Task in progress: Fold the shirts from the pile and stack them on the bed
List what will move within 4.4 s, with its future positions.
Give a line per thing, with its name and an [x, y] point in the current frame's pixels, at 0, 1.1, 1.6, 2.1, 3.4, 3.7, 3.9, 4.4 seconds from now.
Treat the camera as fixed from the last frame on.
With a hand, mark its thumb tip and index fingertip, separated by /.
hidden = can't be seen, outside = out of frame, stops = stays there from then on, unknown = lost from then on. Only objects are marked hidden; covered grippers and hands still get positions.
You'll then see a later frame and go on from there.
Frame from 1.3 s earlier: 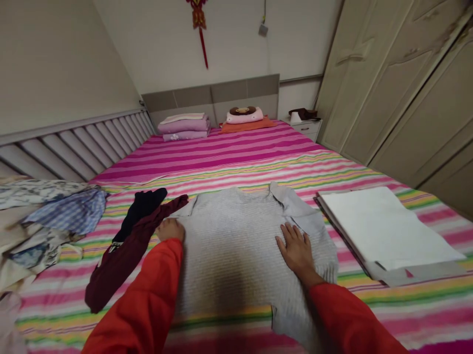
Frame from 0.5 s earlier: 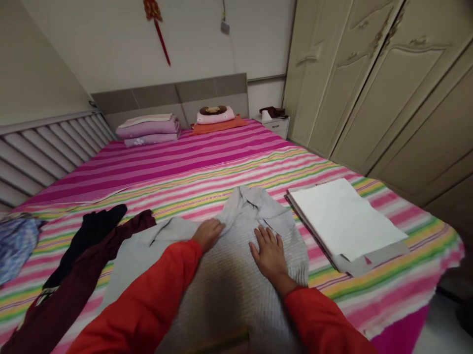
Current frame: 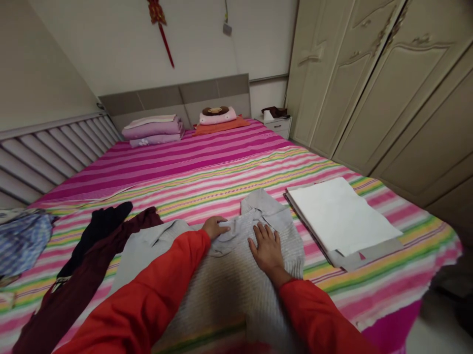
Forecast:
grey ribbed short-sleeved shirt: [220, 267] [216, 257] [215, 257] hidden [209, 252] [209, 252] [209, 252] [203, 255]
left hand: [232, 227]/[226, 223] [218, 223]/[221, 214] [157, 231]/[154, 230] unknown
right hand: [250, 238]/[253, 226] [251, 238]/[254, 226] [252, 238]/[255, 227] [252, 238]/[255, 227] [253, 239]/[254, 227] [253, 239]/[254, 227] [253, 240]/[254, 227] [215, 272]/[217, 251]

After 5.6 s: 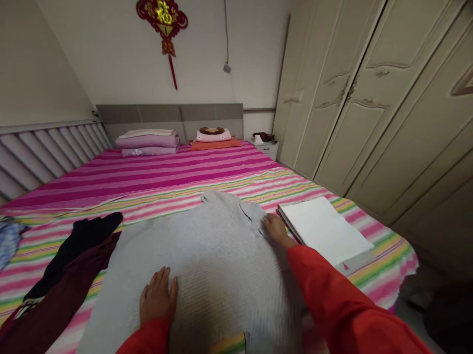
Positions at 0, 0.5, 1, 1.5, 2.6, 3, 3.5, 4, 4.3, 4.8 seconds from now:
grey ribbed short-sleeved shirt: hidden [202, 260] [201, 256] [204, 271] stops
left hand: [171, 280]/[168, 269] [170, 284]/[167, 273] [170, 284]/[168, 273] [172, 284]/[170, 272] [172, 277]/[170, 266] [172, 278]/[170, 267] [243, 285]/[238, 267] [117, 301]/[114, 287] [172, 304]/[169, 286] [135, 352]/[139, 316]

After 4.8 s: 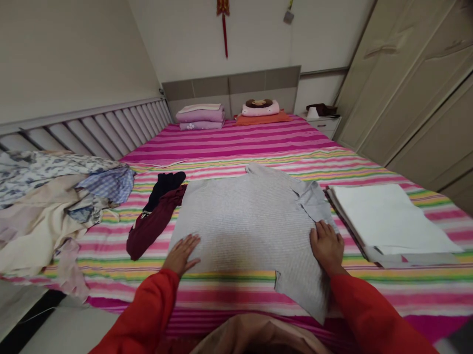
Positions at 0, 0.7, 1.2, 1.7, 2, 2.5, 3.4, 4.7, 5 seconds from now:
left hand: [198, 257]/[199, 239] [236, 217]/[238, 207] [196, 183]/[198, 176] [212, 178]/[209, 173] [247, 197]/[251, 191] [235, 185]/[233, 177] [255, 218]/[250, 209] [172, 250]/[168, 242] unknown
right hand: [313, 229]/[315, 222] [314, 230]/[314, 222] [313, 231]/[315, 223] [314, 231]/[314, 224] [314, 232]/[315, 224] [313, 231]/[314, 223] [314, 228]/[315, 220] [329, 247]/[331, 236] [329, 270]/[336, 263]

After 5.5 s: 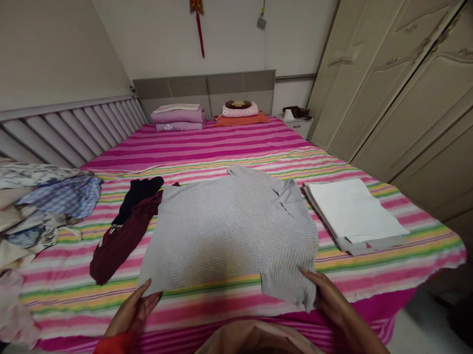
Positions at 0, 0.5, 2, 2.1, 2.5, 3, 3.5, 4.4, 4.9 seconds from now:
grey ribbed short-sleeved shirt: [231, 224] [226, 205] [226, 209] [226, 206] [229, 203] [233, 222] [234, 231] [239, 230] [236, 233]
left hand: [149, 281]/[148, 280] [145, 228]/[146, 231] [162, 221]/[159, 219] unknown
right hand: [299, 269]/[296, 273] [284, 192]/[281, 191] [293, 214]/[286, 203] [295, 222]/[284, 210] [291, 217]/[280, 207] [313, 247]/[295, 238] [276, 262]/[266, 245] [257, 235]/[252, 223] [257, 235]/[253, 223]

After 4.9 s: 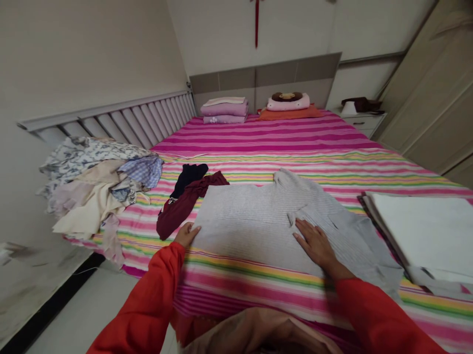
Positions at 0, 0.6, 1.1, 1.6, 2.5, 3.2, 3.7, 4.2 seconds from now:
grey ribbed short-sleeved shirt: [275, 226] [275, 224] [275, 223] [275, 223] hidden [265, 223] [273, 237] [280, 241]
left hand: [202, 226]/[200, 227] [195, 231]/[184, 219] [273, 238]/[275, 226] [195, 229]/[190, 219] [218, 222]/[215, 213] [218, 222]/[216, 214] [219, 221]/[217, 213] [217, 200]/[219, 204]

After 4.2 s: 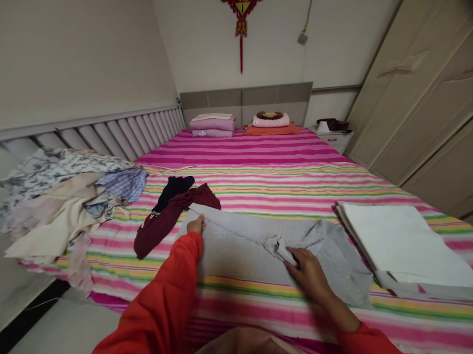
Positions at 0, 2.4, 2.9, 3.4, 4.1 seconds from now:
grey ribbed short-sleeved shirt: [262, 255] [253, 250] [255, 249] stops
right hand: [288, 261]/[285, 250] [315, 211]/[314, 217] [318, 226]/[320, 228] [281, 265]/[280, 246] [291, 253]/[294, 260]

